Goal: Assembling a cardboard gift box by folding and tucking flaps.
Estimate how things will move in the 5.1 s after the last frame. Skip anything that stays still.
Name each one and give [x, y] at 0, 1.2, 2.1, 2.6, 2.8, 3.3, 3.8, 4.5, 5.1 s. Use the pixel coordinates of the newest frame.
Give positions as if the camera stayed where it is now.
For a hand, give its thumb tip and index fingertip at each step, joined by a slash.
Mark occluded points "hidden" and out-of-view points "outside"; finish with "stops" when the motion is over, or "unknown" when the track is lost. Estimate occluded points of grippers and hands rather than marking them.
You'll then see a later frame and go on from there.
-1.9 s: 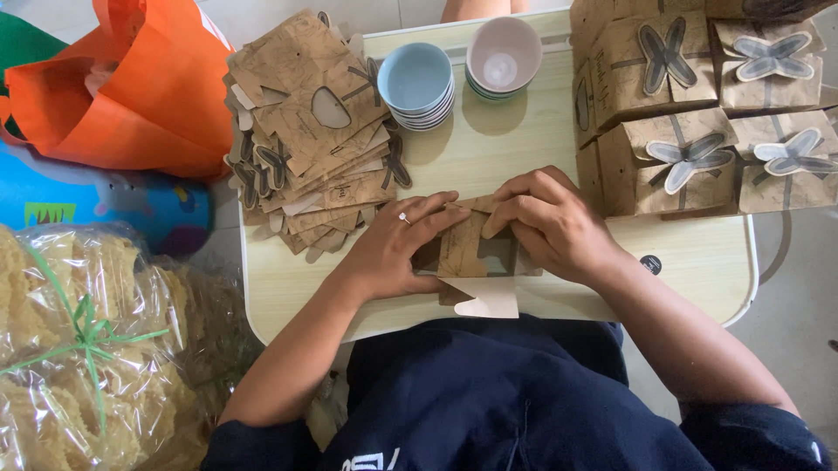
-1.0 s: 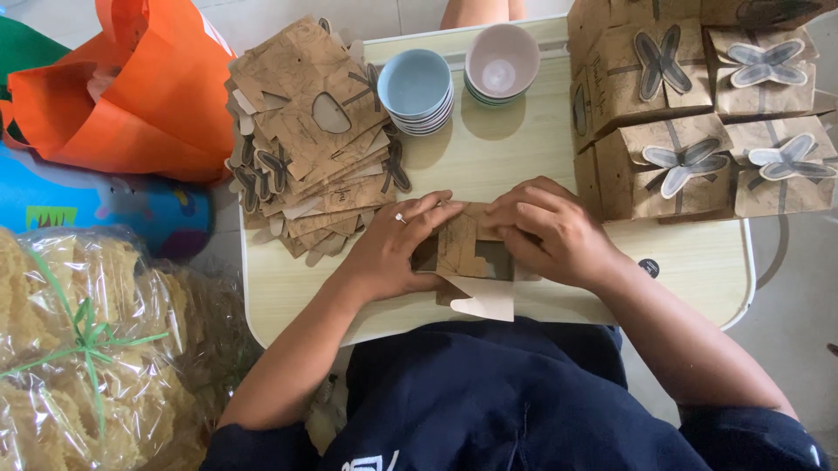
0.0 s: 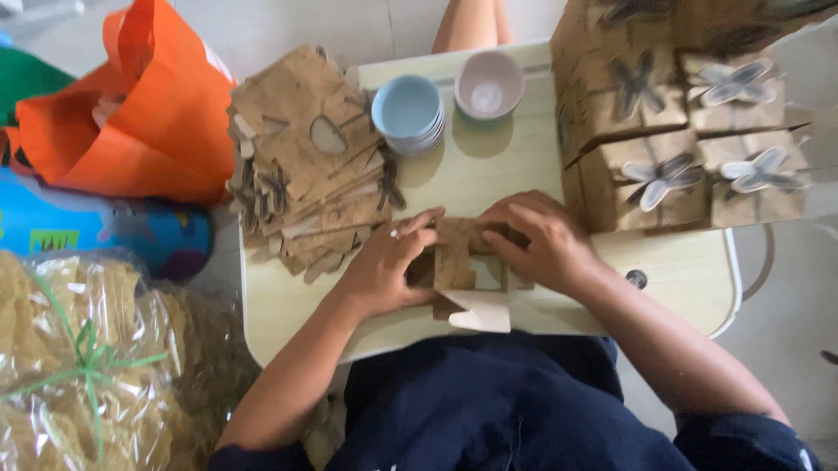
brown cardboard gift box: [470, 268] [472, 266] [471, 266] [473, 266] [473, 266] [473, 265] [472, 266] [462, 239] [459, 234]
left hand: [443, 296]/[440, 243] [443, 292]/[441, 241] [447, 301]/[440, 243] [448, 299]/[443, 242] [447, 292]/[444, 241] [444, 294]/[440, 244] [444, 295]/[443, 241] [452, 281]/[427, 217] [447, 275]/[424, 216]
right hand: [479, 234]/[479, 220] [482, 232]/[481, 224] [481, 232]/[479, 221] [481, 232]/[479, 223] [481, 233]/[479, 224] [483, 233]/[479, 224] [482, 234]/[479, 223] [496, 246]/[499, 240] [470, 303]/[481, 268]

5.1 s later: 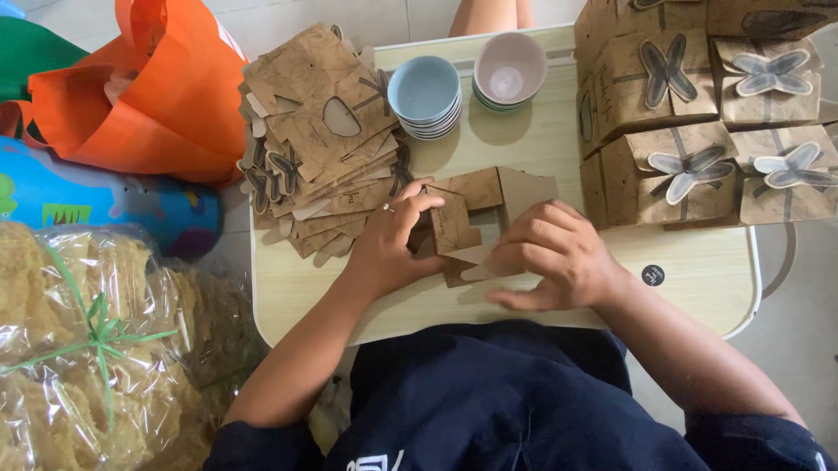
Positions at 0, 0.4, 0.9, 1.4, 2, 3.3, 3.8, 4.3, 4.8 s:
brown cardboard gift box: [474, 222] [473, 222] [476, 234] [477, 235] [477, 235] [486, 241] stops
left hand: [460, 265]/[439, 203] [454, 263]/[445, 192] [469, 281]/[458, 190] [467, 279]/[457, 188] [468, 283]/[457, 189] [468, 276]/[462, 193] [470, 277]/[461, 189] [469, 278]/[462, 190] [473, 285]/[463, 194]
right hand: [483, 294]/[496, 258] [480, 296]/[492, 258] [486, 251]/[492, 228] [486, 256]/[490, 235] [486, 254]/[491, 239] [490, 251]/[501, 240] [488, 248]/[497, 233] stops

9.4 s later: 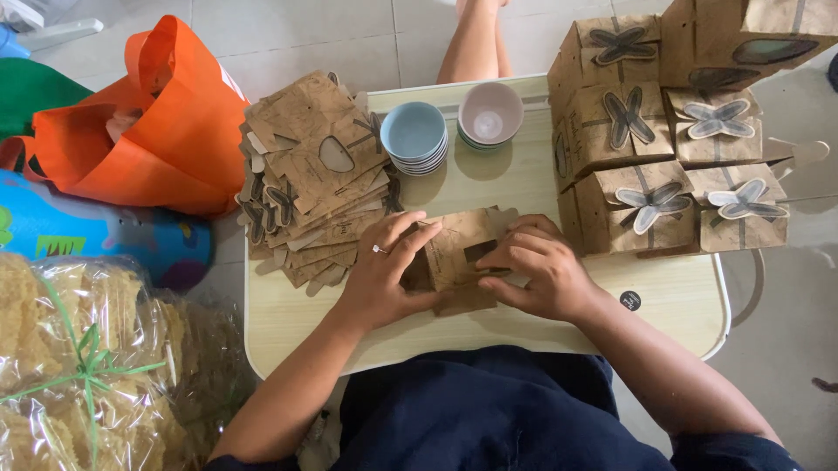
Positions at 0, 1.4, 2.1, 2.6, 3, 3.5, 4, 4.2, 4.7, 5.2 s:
left hand: [455, 300]/[438, 226] [451, 298]/[444, 227] [454, 305]/[455, 234] stops
right hand: [478, 277]/[480, 264] [486, 257]/[488, 249] [479, 258]/[480, 248] [485, 250]/[486, 242] [486, 249]/[487, 243] [483, 252]/[485, 244] [476, 258]/[479, 249] [488, 249]/[493, 240] [481, 256]/[487, 251] [479, 258]/[481, 253]

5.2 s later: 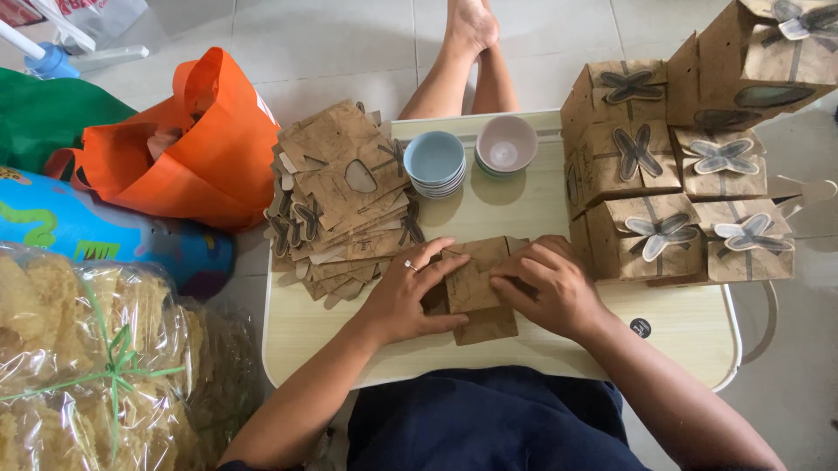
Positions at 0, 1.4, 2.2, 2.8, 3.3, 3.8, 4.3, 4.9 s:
right hand: [493, 280]/[496, 275] [491, 279]/[489, 253] [490, 279]/[488, 255] [490, 280]/[489, 256] [489, 280]/[488, 257] [506, 266]/[508, 235] [522, 271]/[517, 249] [515, 272]/[511, 249]

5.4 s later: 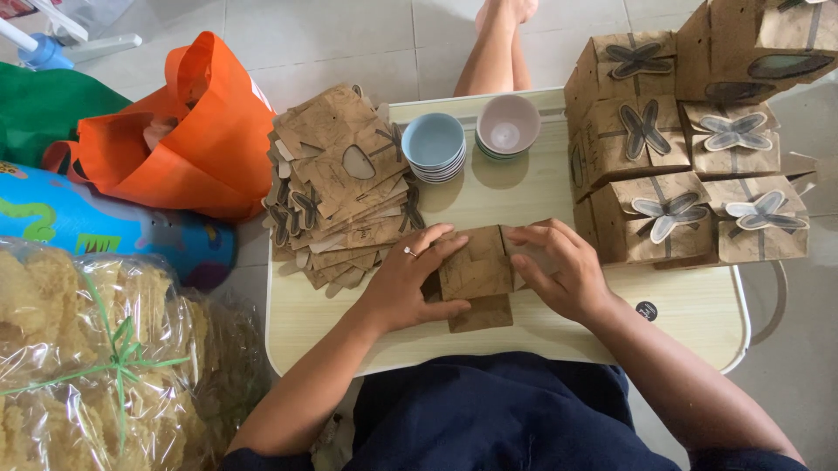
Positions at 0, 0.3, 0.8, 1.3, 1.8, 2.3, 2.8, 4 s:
brown cardboard gift box: [477, 272] [477, 272] [477, 272] [479, 275] [476, 278] [478, 282] [481, 285] [485, 288]
left hand: [470, 311]/[467, 236] [470, 311]/[467, 236] [469, 310]/[467, 236] [470, 316]/[468, 238] [472, 319]/[472, 239] [469, 319]/[476, 242] [470, 323]/[477, 246] [471, 330]/[477, 248]
right hand: [515, 253]/[513, 233] [512, 254]/[510, 235] [515, 251]/[517, 230] [545, 246]/[517, 228] [511, 258]/[499, 240] [498, 265]/[492, 241] [489, 271]/[487, 247] [493, 275]/[507, 254]

